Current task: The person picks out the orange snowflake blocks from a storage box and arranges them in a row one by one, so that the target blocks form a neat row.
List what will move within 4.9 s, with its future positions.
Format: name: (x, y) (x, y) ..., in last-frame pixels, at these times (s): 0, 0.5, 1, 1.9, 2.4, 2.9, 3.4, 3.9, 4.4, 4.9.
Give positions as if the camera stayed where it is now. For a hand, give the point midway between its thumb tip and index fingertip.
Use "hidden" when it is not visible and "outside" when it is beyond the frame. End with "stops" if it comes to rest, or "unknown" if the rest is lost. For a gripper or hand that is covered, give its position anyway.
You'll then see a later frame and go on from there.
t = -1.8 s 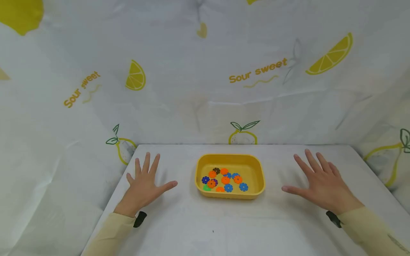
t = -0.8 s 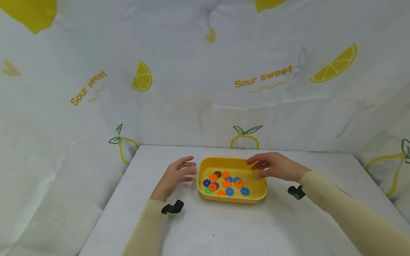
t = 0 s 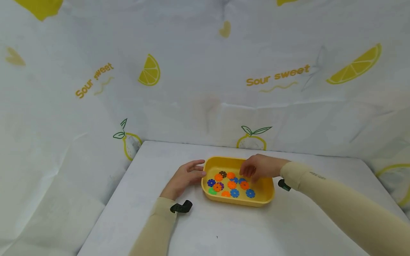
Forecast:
orange snowflake block: (244, 185) (244, 185) (244, 186) (244, 184) (244, 180) (259, 171) (282, 172) (291, 183) (294, 185) (294, 186)
right hand: (250, 180) (249, 187) (248, 189) (248, 189) (248, 186) (264, 174) (286, 174) (295, 185) (296, 187) (296, 189)

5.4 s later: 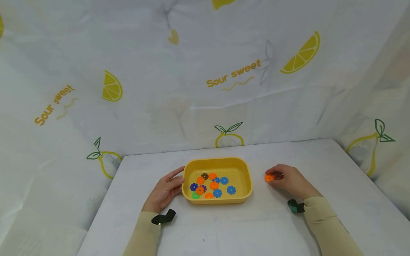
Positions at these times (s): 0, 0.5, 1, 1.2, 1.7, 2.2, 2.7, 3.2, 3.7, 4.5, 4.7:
orange snowflake block: (214, 186) (214, 186) (214, 186) (214, 186) (214, 186) (214, 186) (214, 185) (213, 184) (213, 176) (254, 168) (265, 169)
right hand: (273, 180) (273, 180) (275, 180) (274, 177) (244, 160) (218, 174) (216, 185) (216, 187) (216, 179) (259, 169) (269, 171)

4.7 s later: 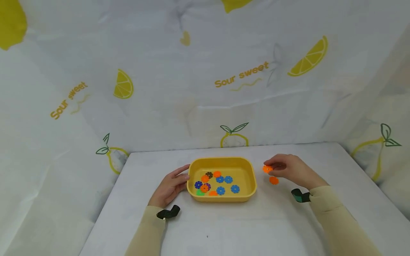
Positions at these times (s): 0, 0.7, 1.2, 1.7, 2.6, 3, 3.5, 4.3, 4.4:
orange snowflake block: (267, 169) (281, 175) (283, 178) stops
right hand: (272, 171) (286, 176) (287, 179) (287, 180) (280, 174) (242, 163) (217, 184) (215, 195) (216, 195)

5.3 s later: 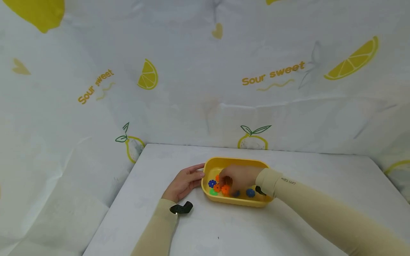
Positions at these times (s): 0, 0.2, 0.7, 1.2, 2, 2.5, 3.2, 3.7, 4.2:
orange snowflake block: (226, 190) (227, 183) (251, 169) (284, 171) (314, 186) (315, 188) stops
right hand: (229, 192) (231, 186) (256, 173) (291, 174) (321, 188) (321, 191) (320, 191) (321, 188) (276, 164)

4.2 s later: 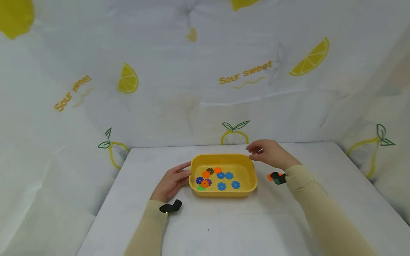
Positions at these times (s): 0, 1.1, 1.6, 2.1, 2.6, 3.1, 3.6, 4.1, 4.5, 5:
orange snowflake block: (218, 170) (217, 169) (216, 170) (221, 166) (233, 160) (260, 161) (287, 165) (296, 169) (299, 172) (298, 173)
right hand: (254, 156) (219, 170) (219, 172) (223, 168) (237, 161) (265, 161) (291, 166) (301, 171) (303, 174) (302, 174)

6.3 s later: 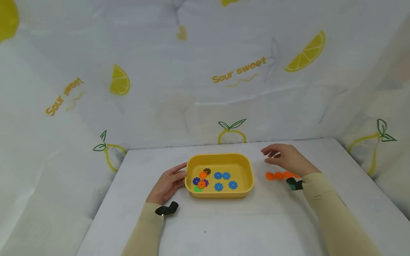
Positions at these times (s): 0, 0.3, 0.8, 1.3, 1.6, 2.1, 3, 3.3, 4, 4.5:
orange snowflake block: (202, 184) (202, 184) (202, 184) (202, 184) (201, 184) (199, 179) (207, 164) (228, 157) (284, 165) (299, 167)
right hand: (268, 158) (237, 156) (206, 176) (202, 184) (203, 185) (201, 181) (210, 166) (232, 159) (288, 166) (304, 168)

